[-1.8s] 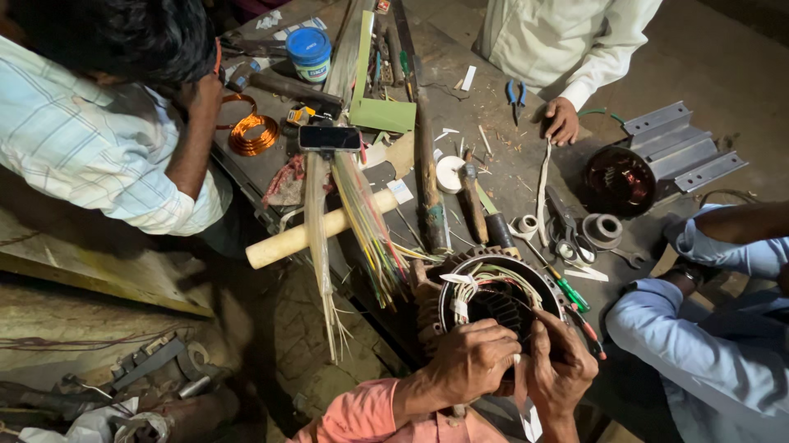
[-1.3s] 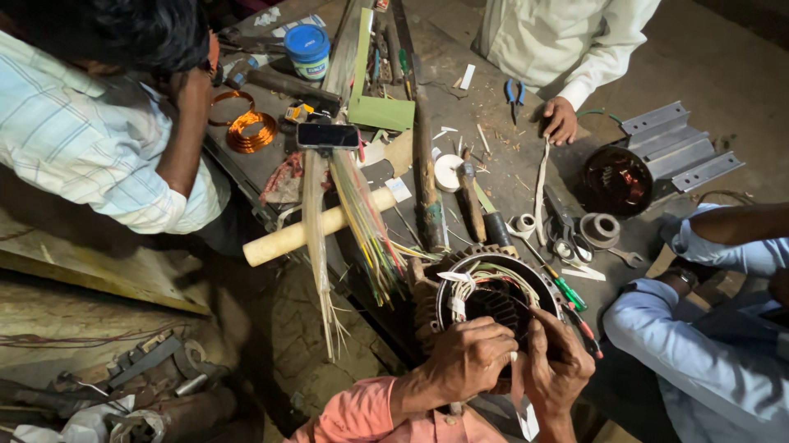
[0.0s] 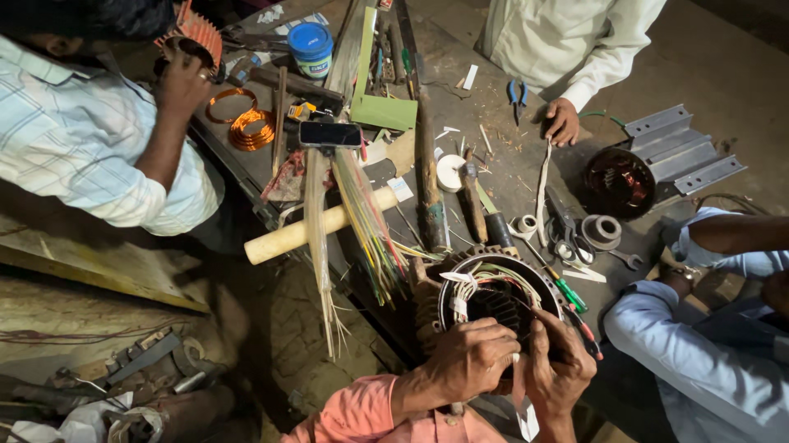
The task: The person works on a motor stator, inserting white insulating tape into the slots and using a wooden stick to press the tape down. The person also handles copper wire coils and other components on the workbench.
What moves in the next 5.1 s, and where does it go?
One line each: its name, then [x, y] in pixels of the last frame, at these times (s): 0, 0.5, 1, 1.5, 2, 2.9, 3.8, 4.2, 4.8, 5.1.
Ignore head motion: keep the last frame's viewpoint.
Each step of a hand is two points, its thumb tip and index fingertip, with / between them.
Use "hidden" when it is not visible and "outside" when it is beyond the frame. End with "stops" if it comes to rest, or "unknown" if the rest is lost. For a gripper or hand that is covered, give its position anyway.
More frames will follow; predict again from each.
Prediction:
white insulating tape strip: [519, 394] [522, 395] [524, 395] [523, 395] [522, 392] [522, 362] [517, 385] [515, 388] stops
right hand: [539, 323]/[540, 311] [540, 322]/[541, 309] [543, 322]/[545, 307] [542, 320]/[542, 306] [540, 319]/[540, 308] [542, 307]/[545, 294] [538, 327]/[538, 312] stops

